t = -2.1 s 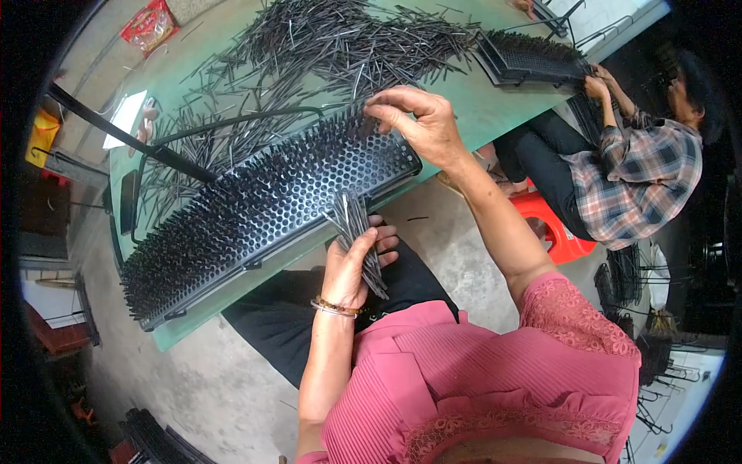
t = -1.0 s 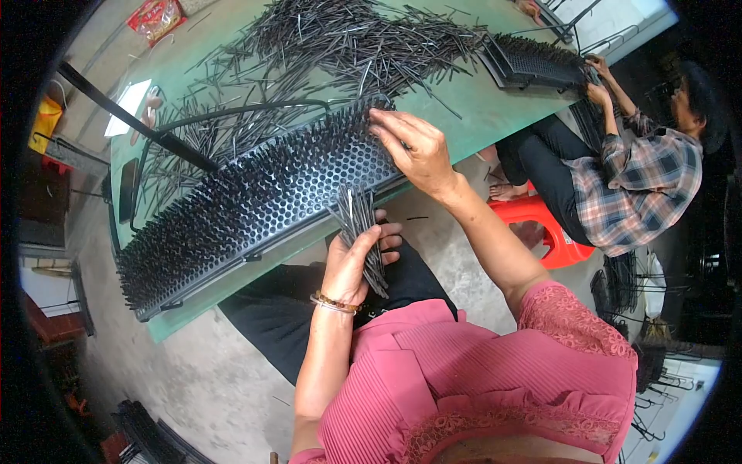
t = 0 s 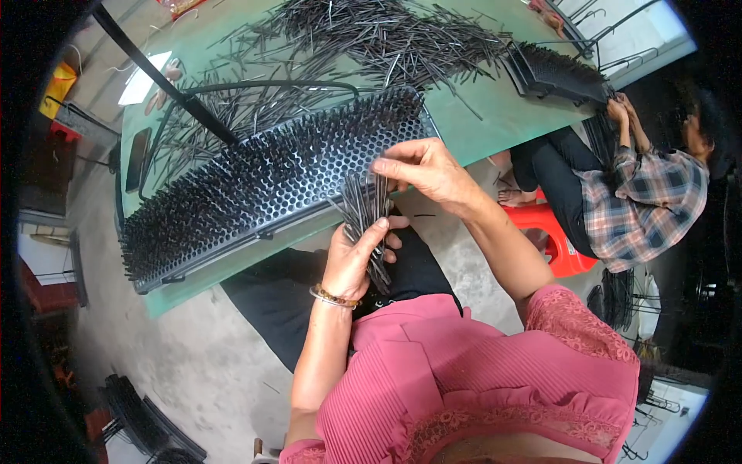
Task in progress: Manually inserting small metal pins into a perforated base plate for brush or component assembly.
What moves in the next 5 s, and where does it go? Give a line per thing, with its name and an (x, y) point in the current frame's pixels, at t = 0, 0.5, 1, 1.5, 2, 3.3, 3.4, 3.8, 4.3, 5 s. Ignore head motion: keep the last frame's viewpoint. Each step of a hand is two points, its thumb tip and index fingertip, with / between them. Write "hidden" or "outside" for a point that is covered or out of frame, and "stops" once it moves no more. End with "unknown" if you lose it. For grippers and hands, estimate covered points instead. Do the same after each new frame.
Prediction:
bundle of dark metal pins: (366, 225) (344, 239) (344, 238) (338, 239) (338, 241) (339, 234) (338, 232) (337, 231) (323, 238) (328, 245)
small pinch of dark metal pins: hidden hidden hidden hidden hidden (353, 156) (353, 157) (353, 156) (355, 164) (361, 129)
left hand: (382, 219)/(389, 208) (357, 230)/(364, 216) (360, 233)/(364, 217) (351, 233)/(356, 215) (352, 234)/(356, 216) (349, 212)/(360, 207) (345, 209)/(358, 204) (343, 208)/(355, 207) (336, 219)/(343, 219) (339, 226)/(351, 226)
right hand: (378, 165)/(375, 172) (333, 128)/(329, 116) (329, 129)/(326, 117) (324, 151)/(314, 128) (329, 149)/(318, 131) (357, 122)/(355, 124) (355, 125)/(352, 124) (360, 125)/(357, 120) (365, 131)/(360, 130) (369, 112)/(364, 104)

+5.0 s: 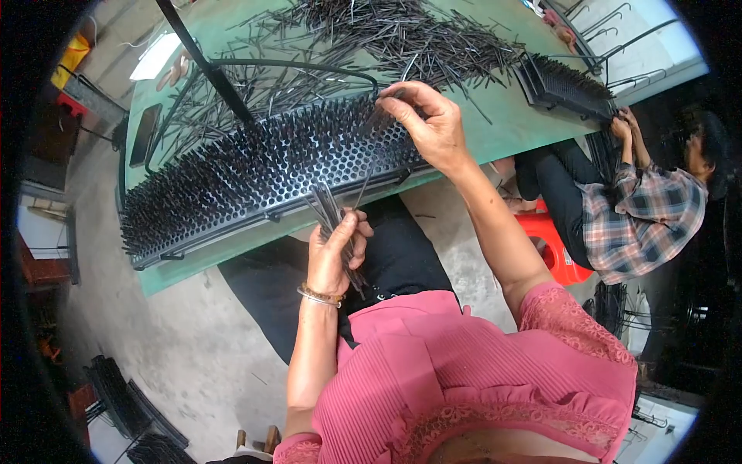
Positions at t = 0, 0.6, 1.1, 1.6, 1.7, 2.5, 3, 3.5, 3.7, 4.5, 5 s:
right hand: (389, 103)/(384, 96) (383, 103)/(379, 95) (385, 106)/(388, 95) (370, 129)/(368, 109) (370, 131)/(367, 112) (381, 135)/(380, 122) (380, 138)/(383, 127) (370, 132)/(368, 121) (367, 135)/(365, 124) (363, 131)/(361, 120) (363, 167)/(365, 157)

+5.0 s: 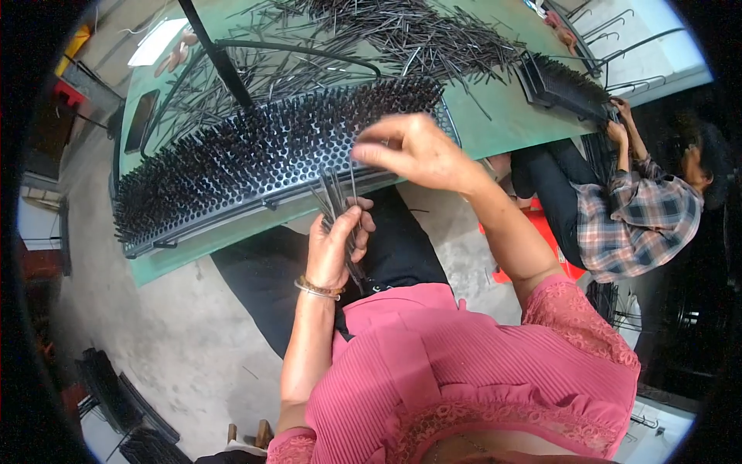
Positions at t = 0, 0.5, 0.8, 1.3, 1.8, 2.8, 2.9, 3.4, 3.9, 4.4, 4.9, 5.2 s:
bundle of dark metal pins: (341, 222) (346, 234) (362, 267) (351, 257) (360, 259) (326, 229) (333, 232) (339, 234) (339, 234) (334, 239) (343, 235) (346, 240)
left hand: (354, 207)/(366, 204) (363, 217)/(375, 208) (381, 265)/(388, 261) (371, 259)/(375, 263) (380, 266)/(384, 267) (344, 226)/(355, 216) (349, 232)/(356, 216) (355, 236)/(361, 221) (356, 239)/(360, 222) (352, 242)/(363, 222) (365, 228)/(370, 210) (366, 243)/(368, 214)
right hand: (364, 156)/(366, 146) (370, 159)/(367, 164) (364, 111)/(363, 107) (350, 112)/(350, 106) (346, 126)/(346, 119) (358, 132)/(354, 126) (347, 115)/(345, 107) (346, 117)/(349, 108) (326, 135)/(327, 124) (331, 193)/(330, 190) (363, 120)/(356, 104) (354, 123)/(344, 112)

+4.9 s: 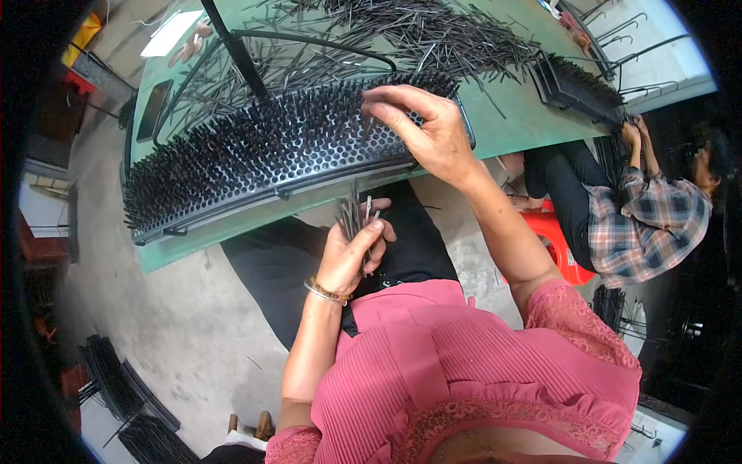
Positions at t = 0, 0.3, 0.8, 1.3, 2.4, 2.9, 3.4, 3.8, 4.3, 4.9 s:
bundle of dark metal pins: (356, 226) (359, 232) (356, 232) (360, 234) (342, 228) (347, 237) (349, 241) (348, 240) (335, 239) (344, 233)
left hand: (378, 220)/(384, 203) (378, 235)/(381, 206) (372, 230)/(379, 211) (376, 228)/(383, 214) (361, 223)/(372, 213) (360, 229)/(366, 213) (362, 231)/(371, 217) (365, 231)/(372, 218) (344, 223)/(356, 208) (358, 221)/(368, 209)
right hand: (380, 112)/(373, 96) (370, 114)/(361, 103) (372, 113)/(364, 104) (363, 132)/(351, 116) (370, 120)/(360, 117) (319, 120)/(322, 107) (320, 120)/(319, 110) (308, 144)/(309, 133) (330, 155)/(332, 147) (357, 129)/(351, 116)

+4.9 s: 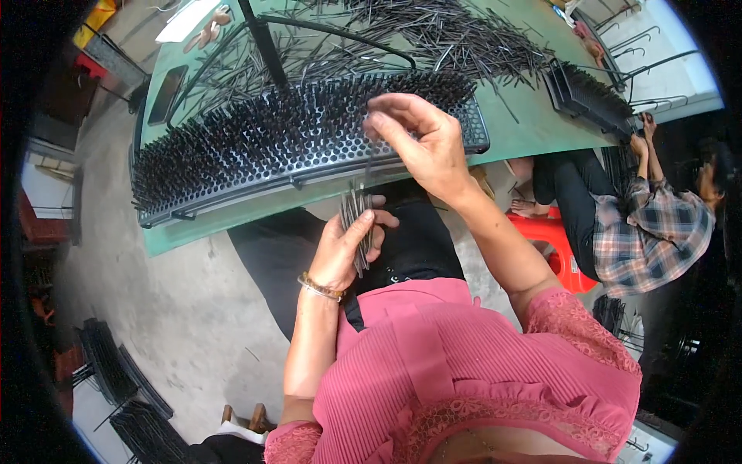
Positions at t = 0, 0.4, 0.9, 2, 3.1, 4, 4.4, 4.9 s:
bundle of dark metal pins: (357, 224) (357, 228) (351, 224) (359, 227) (355, 230) (352, 233) (346, 229) (350, 257)
left hand: (372, 213)/(381, 202) (368, 216)/(380, 212) (362, 211)/(379, 206) (366, 215)/(380, 203) (361, 210)/(379, 205) (360, 211)/(377, 205) (364, 220)/(368, 214) (360, 265)/(366, 257)
right hand: (378, 120)/(372, 108) (343, 122)/(343, 107) (357, 200)/(355, 198) (371, 112)/(367, 95) (350, 136)/(341, 121) (332, 117)/(328, 108) (326, 114)/(323, 104) (321, 119)/(318, 108)

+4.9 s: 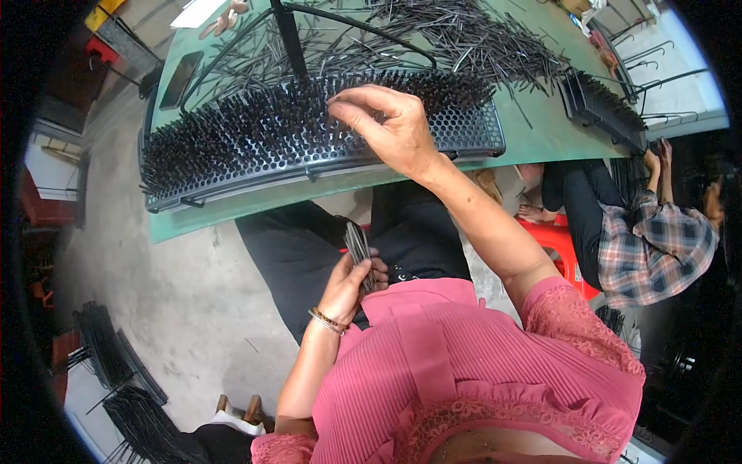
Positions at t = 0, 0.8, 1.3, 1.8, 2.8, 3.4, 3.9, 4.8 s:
bundle of dark metal pins: (359, 253) (351, 223) (328, 209) (354, 217) (360, 211) (360, 213) (366, 214) (367, 204)
left hand: (369, 261)/(375, 254) (362, 227)/(369, 216) (339, 214)/(347, 199) (364, 218)/(372, 206) (372, 209)/(381, 200) (372, 212)/(382, 205) (378, 214)/(388, 205) (380, 199)/(392, 189)
right hand: (341, 112)/(338, 102) (340, 143)/(343, 133) (347, 136)/(348, 126) (337, 139)/(336, 132) (374, 117)/(373, 104) (358, 130)/(351, 110) (356, 136)/(341, 118) (410, 125)/(402, 112)

